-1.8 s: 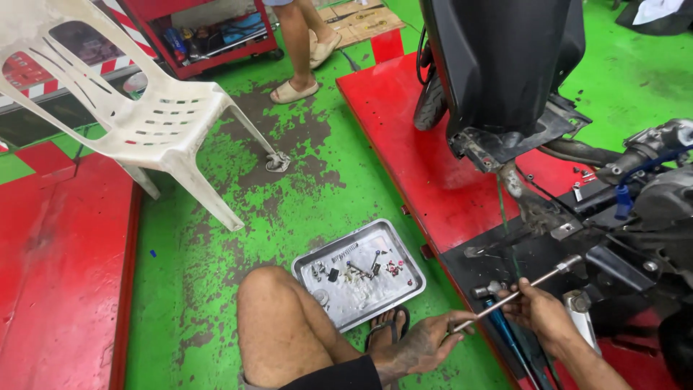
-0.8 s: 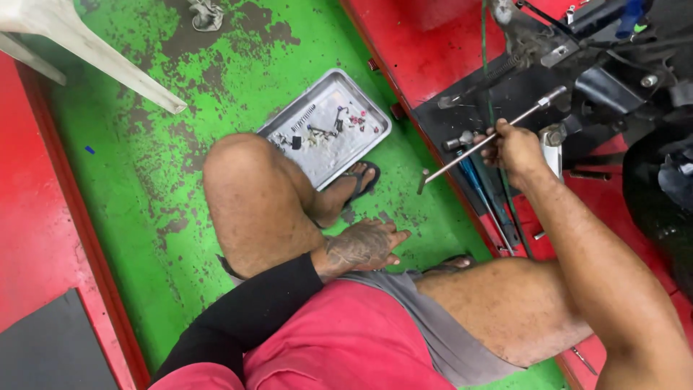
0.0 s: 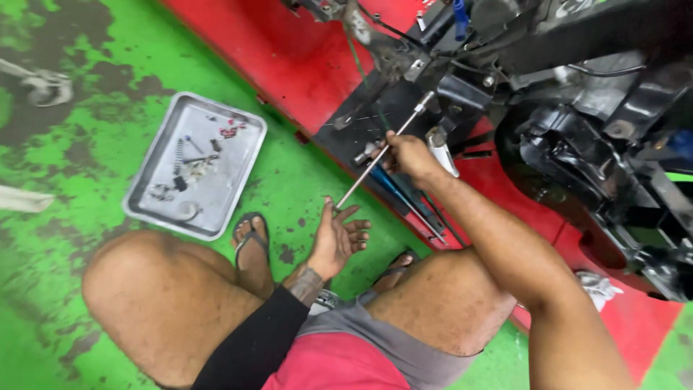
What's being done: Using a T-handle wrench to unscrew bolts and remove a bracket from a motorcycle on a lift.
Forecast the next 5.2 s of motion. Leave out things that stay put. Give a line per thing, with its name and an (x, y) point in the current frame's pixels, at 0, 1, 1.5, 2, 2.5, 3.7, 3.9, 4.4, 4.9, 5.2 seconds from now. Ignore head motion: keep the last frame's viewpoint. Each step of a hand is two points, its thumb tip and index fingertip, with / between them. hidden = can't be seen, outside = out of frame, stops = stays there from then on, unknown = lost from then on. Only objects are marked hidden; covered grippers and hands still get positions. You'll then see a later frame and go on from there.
metal T-handle socket wrench: (386, 149) (379, 146) (392, 138) (393, 141) (383, 159) (376, 152) (370, 148) (368, 144) (385, 152) (373, 148)
left hand: (325, 201)/(357, 209) (344, 197)/(353, 186) unknown
right hand: (385, 131)/(378, 146) (384, 131)/(377, 152) (383, 133)/(373, 160) (392, 133)/(379, 161) (388, 139)/(381, 160) (382, 136)/(380, 154) (382, 135)/(378, 151) stops

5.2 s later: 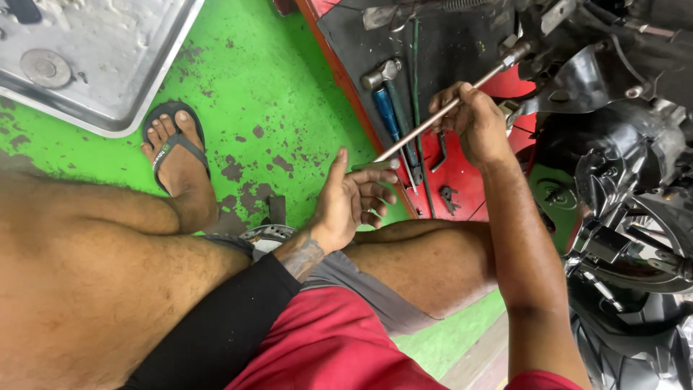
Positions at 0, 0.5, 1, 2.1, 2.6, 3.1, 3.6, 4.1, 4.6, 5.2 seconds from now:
left hand: (348, 156)/(396, 178) (367, 152)/(398, 168) stops

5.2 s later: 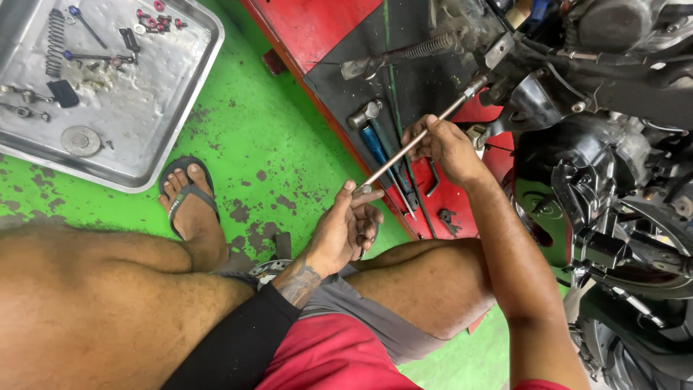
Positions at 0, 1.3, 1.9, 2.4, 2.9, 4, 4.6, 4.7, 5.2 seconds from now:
left hand: (349, 183)/(382, 195) (349, 180)/(382, 193) (348, 179)/(381, 193) (349, 180)/(382, 193) (346, 178)/(382, 193) (357, 198)/(383, 173) (360, 186)/(378, 189) stops

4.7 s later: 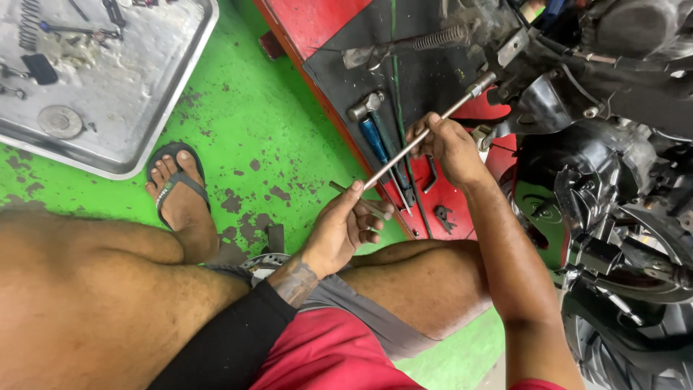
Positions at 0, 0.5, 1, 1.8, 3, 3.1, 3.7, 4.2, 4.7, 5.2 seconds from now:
left hand: (360, 188)/(378, 187) (360, 188)/(381, 187) (383, 207)/(398, 179) (376, 199)/(390, 163) (357, 199)/(378, 187) (368, 199)/(383, 176) (358, 206)/(384, 166) (383, 223)/(368, 223) (370, 195)/(377, 171) (354, 196)/(383, 166)

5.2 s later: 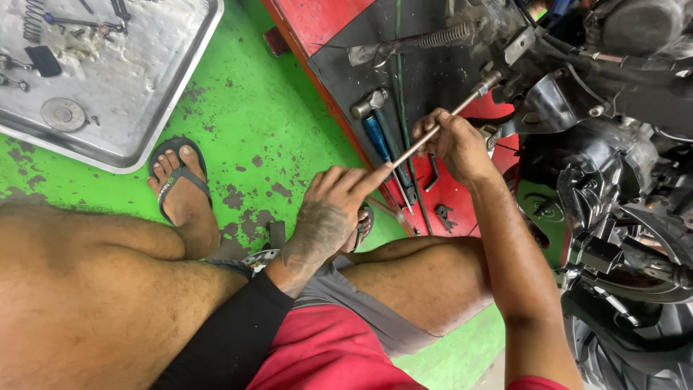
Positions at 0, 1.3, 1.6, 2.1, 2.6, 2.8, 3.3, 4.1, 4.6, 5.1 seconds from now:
metal T-handle socket wrench: (435, 129) (429, 133) (432, 130) (424, 126) (422, 140) (421, 140) (429, 142) (440, 144) (383, 154) (379, 143)
left hand: (358, 194)/(388, 165) (375, 195)/(378, 157) (379, 194)/(380, 171) (379, 187)/(385, 171) (382, 194)/(385, 173) (382, 191)/(386, 173) (386, 194)/(388, 175) (393, 198)/(399, 183) (369, 186)/(363, 202) (362, 189)/(362, 178)
right hand: (441, 115)/(427, 126) (438, 115)/(424, 125) (456, 101)/(449, 89) (441, 109)/(432, 96) (446, 123)/(435, 110) (440, 121)/(433, 110) (453, 131)/(434, 121) (433, 161)/(442, 122) (437, 165)/(439, 128) (443, 189)/(430, 166)

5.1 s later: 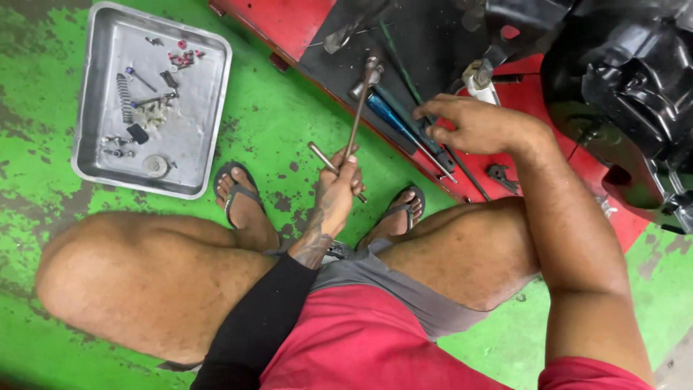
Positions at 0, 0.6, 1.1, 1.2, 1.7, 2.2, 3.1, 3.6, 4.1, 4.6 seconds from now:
metal T-handle socket wrench: (358, 112) (365, 104) (353, 102) (358, 99) (351, 106) (335, 115) (335, 112) (351, 116) stops

